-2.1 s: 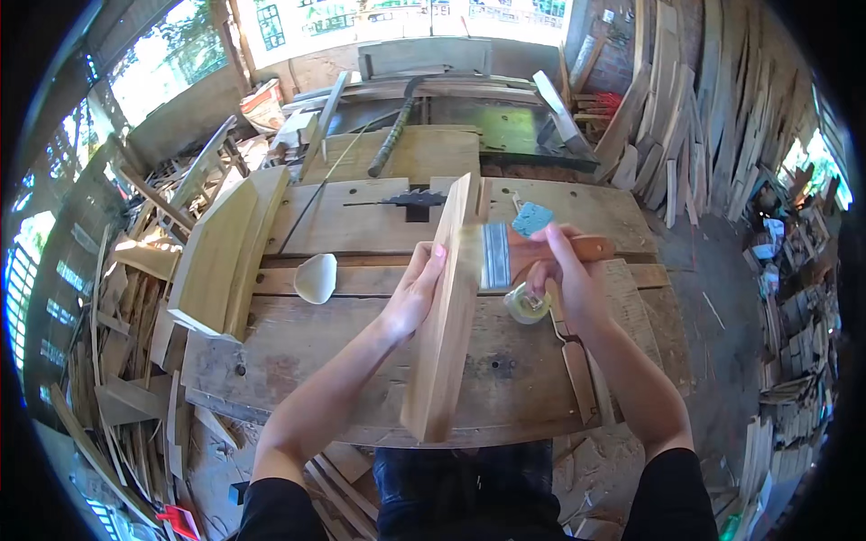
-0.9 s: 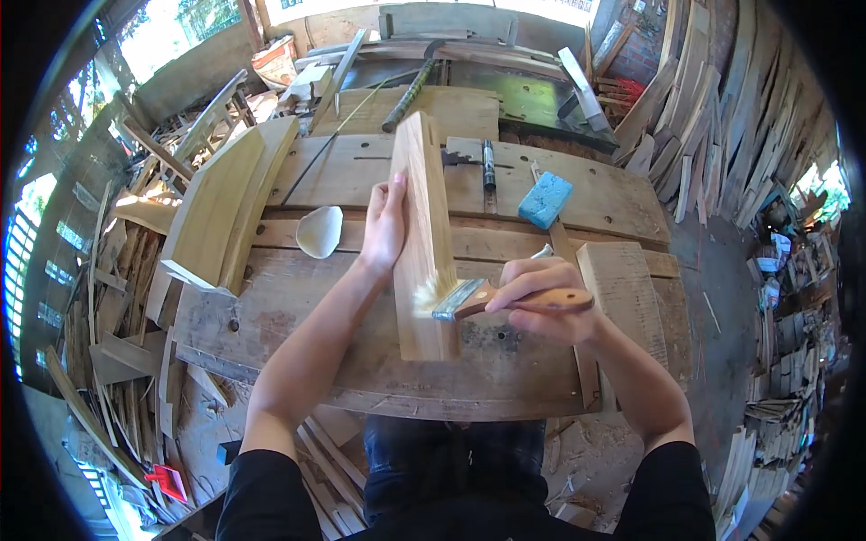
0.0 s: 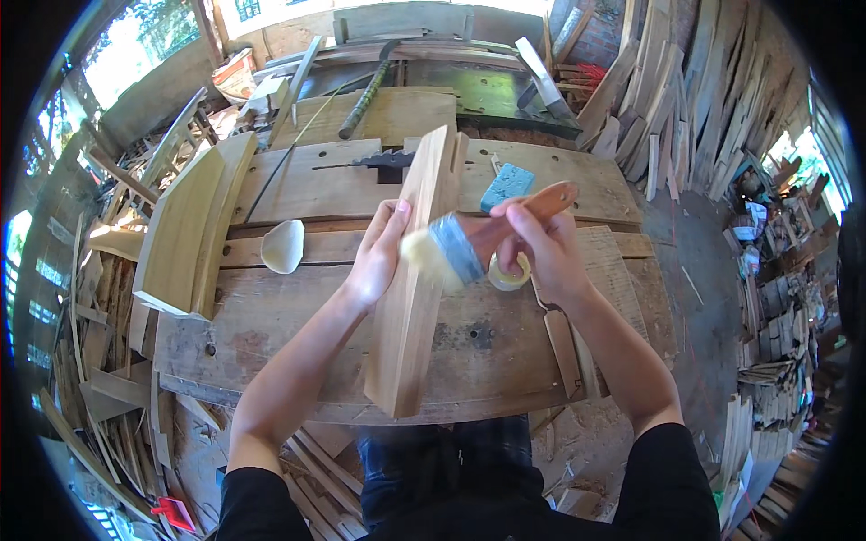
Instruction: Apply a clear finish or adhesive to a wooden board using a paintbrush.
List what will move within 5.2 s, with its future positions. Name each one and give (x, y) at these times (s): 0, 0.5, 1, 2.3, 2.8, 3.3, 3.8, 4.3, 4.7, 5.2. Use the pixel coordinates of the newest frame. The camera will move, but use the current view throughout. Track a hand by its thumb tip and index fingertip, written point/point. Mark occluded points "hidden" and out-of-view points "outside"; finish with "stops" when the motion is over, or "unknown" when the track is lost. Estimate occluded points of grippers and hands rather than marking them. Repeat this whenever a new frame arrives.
slotted wooden board: (414, 281) (425, 280) (396, 254) (390, 252) (385, 248) (387, 244) (414, 255) (416, 262) (393, 260) (400, 256)
wooden-handled paintbrush: (487, 235) (521, 185) (508, 285) (530, 489) (574, 499) (445, 235) (492, 120) (474, 150) (450, 260) (482, 115)
left hand: (400, 201)/(417, 215) (419, 213)/(430, 228) (382, 191)/(395, 203) (369, 190)/(383, 203) (363, 184)/(378, 197) (360, 182)/(397, 189) (398, 185)/(415, 202) (397, 190)/(418, 203) (383, 196)/(409, 203) (377, 191)/(410, 201)
right hand: (511, 212)/(491, 216) (534, 205)/(527, 185) (500, 270)/(496, 267) outside outside (417, 199)/(423, 212) (519, 94)/(517, 100) (471, 138)/(474, 142) (450, 257)/(462, 258) (478, 137)/(474, 111)

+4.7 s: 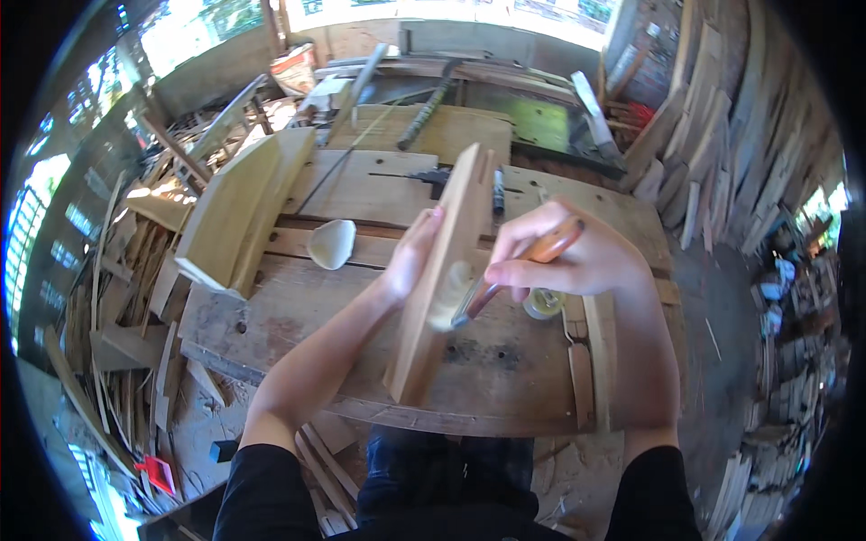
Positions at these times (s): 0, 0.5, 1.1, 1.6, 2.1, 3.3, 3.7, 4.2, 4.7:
slotted wooden board: (436, 273) (443, 270) (432, 263) (415, 264) (417, 246) (420, 241) (421, 240) (422, 245) (418, 238)
wooden-handled paintbrush: (495, 281) (541, 153) (492, 333) (465, 231) (496, 347) (496, 321) (501, 269) (495, 257) (461, 279)
left hand: (435, 212)/(459, 222) (432, 207)/(460, 220) (409, 197)/(427, 210) (385, 190)/(410, 199) (379, 186)/(409, 192) (385, 190)/(407, 196) stops
right hand: (496, 279)/(505, 282) (535, 173)/(534, 148) (483, 355)/(482, 345) (467, 265)/(458, 239) (503, 369)/(490, 362) (502, 329)/(494, 320) (492, 296)/(483, 284) (487, 264)/(486, 254) (476, 298)/(464, 271)

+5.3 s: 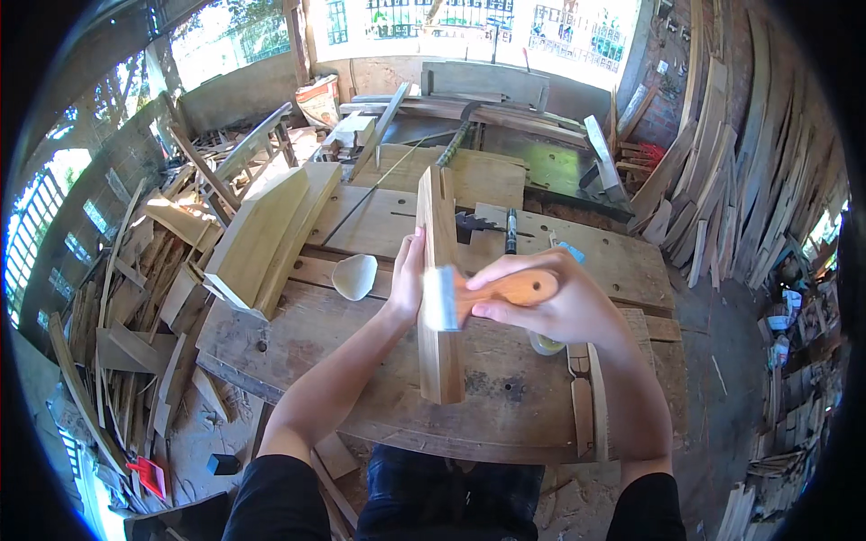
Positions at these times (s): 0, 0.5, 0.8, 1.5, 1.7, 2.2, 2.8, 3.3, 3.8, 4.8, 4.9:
slotted wooden board: (438, 268) (442, 288) (445, 293) (456, 304) (453, 305) (458, 307) (462, 312) (465, 315) stops
wooden-handled paintbrush: (479, 293) (493, 289) (498, 281) (541, 260) (507, 284) (523, 242) (524, 236) (543, 230) (549, 210) (576, 210) (570, 207)
left hand: (412, 232)/(434, 235) (420, 235)/(450, 241) (427, 235)/(456, 241) (444, 245)/(461, 257) (440, 247)/(466, 250) (449, 248)/(464, 261) (457, 252)/(476, 262) (456, 256)/(476, 264) (465, 259)/(486, 275) stops
right hand: (481, 312)/(477, 289) (488, 306)/(481, 282) (500, 291)/(496, 274) (520, 261)/(537, 261) (496, 299)/(505, 284) (516, 253)/(524, 250) (517, 245)/(522, 236) (541, 222)/(545, 220) (549, 213)/(548, 208) (573, 198)/(580, 205) (569, 202)/(574, 206)

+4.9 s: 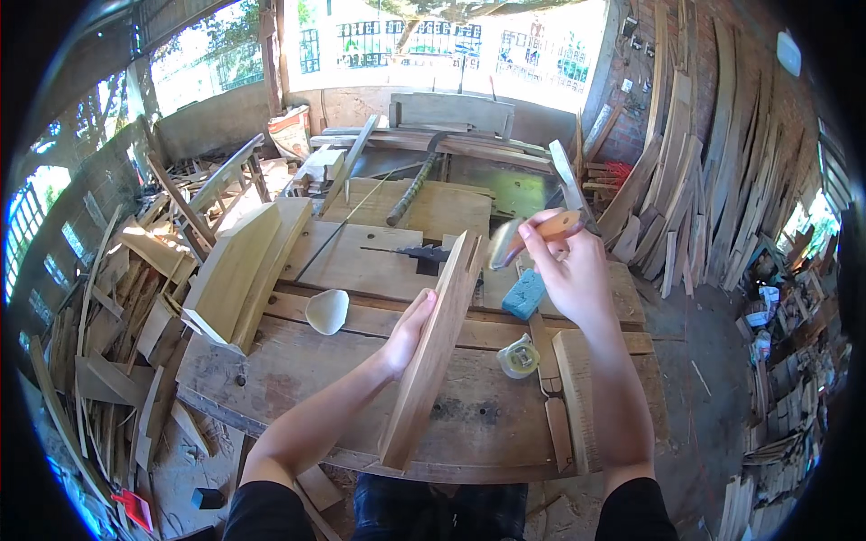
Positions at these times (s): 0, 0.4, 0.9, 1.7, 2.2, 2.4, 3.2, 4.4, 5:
slotted wooden board: (434, 349) (429, 349) (431, 347) (432, 347) (429, 348) (432, 349) (420, 344) (438, 345) (416, 332)
wooden-handled paintbrush: (528, 237) (501, 234) (527, 220) (534, 235) (506, 237) (521, 247) (461, 328) (502, 240) (454, 323)
left hand: (428, 289)/(449, 302) (429, 288)/(441, 305) (424, 286)/(445, 300) (426, 286)/(445, 301) (423, 286)/(444, 301) (423, 288)/(444, 300) (409, 280)/(426, 288) (427, 287)/(431, 301) (398, 268)/(403, 282)
right hand: (526, 232)/(532, 235) (513, 238)/(510, 224) (524, 231)/(530, 220) (531, 234)/(532, 226) (511, 251)/(512, 234) (524, 248)/(525, 237) (474, 344)/(454, 336) (511, 252)/(504, 235) (472, 337)/(457, 327)

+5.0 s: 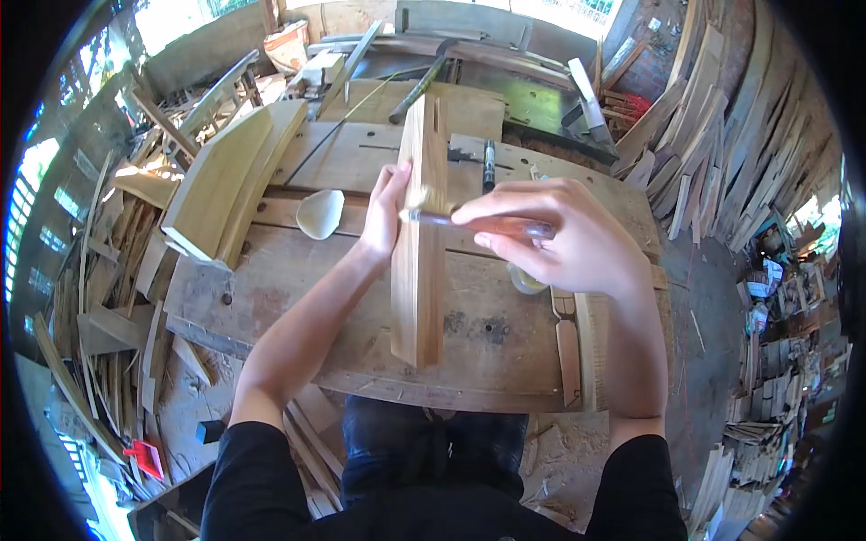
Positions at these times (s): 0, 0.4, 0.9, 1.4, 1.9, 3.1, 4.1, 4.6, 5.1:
slotted wooden board: (421, 237) (415, 220) (429, 219) (453, 254) (433, 228) (433, 241) (414, 221) (410, 226) (441, 252)
wooden-handled paintbrush: (467, 222) (457, 322) (458, 233) (487, 155) (440, 281) (465, 195) (443, 265) (451, 324) (467, 197)
left hand: (403, 164)/(408, 181) (398, 155)/(423, 169) (376, 149)/(458, 166) (403, 170)/(478, 193) (383, 160)/(453, 177) (372, 158)/(448, 182) (343, 156)/(431, 171) (331, 151)/(419, 164) (365, 167)/(444, 183)
right hand: (488, 240)/(471, 227) (479, 332)/(454, 322) (475, 236)/(463, 228) (491, 178)/(477, 147) (461, 303)/(436, 288) (480, 209)/(460, 191) (470, 278)/(445, 274) (466, 322)/(454, 317) (486, 200)/(477, 187)

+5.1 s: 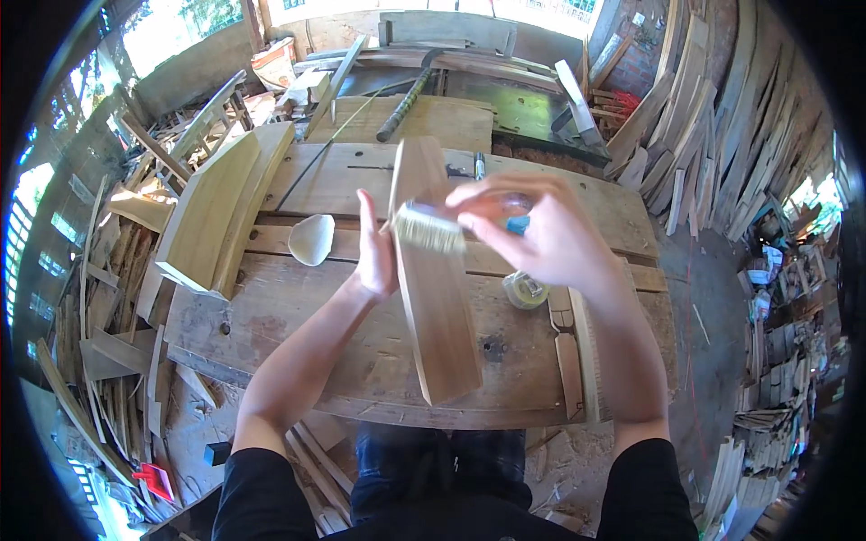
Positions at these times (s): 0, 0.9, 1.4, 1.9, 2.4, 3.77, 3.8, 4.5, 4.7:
slotted wooden board: (434, 270) (442, 283) (433, 274) (418, 265) (449, 294) (430, 256) (422, 252) (451, 279) (464, 298)
wooden-handled paintbrush: (455, 218) (460, 225) (460, 310) (447, 365) (466, 178) (468, 291) (462, 280) (501, 151) (492, 156)
left hand: (352, 189)/(434, 200) (375, 200)/(448, 213) (367, 193)/(446, 211) (351, 181)/(427, 193) (390, 195)/(453, 210) (374, 181)/(427, 189) (374, 178)/(426, 186) (421, 203)/(449, 198) (453, 219)/(453, 190)
right hand: (474, 220)/(464, 206) (480, 244)/(462, 227) (483, 314)/(462, 309) (461, 371)/(443, 367) (475, 194)/(464, 178) (483, 305)/(468, 297) (481, 291)/(468, 283) (532, 132)/(517, 135) (529, 136)/(519, 137)

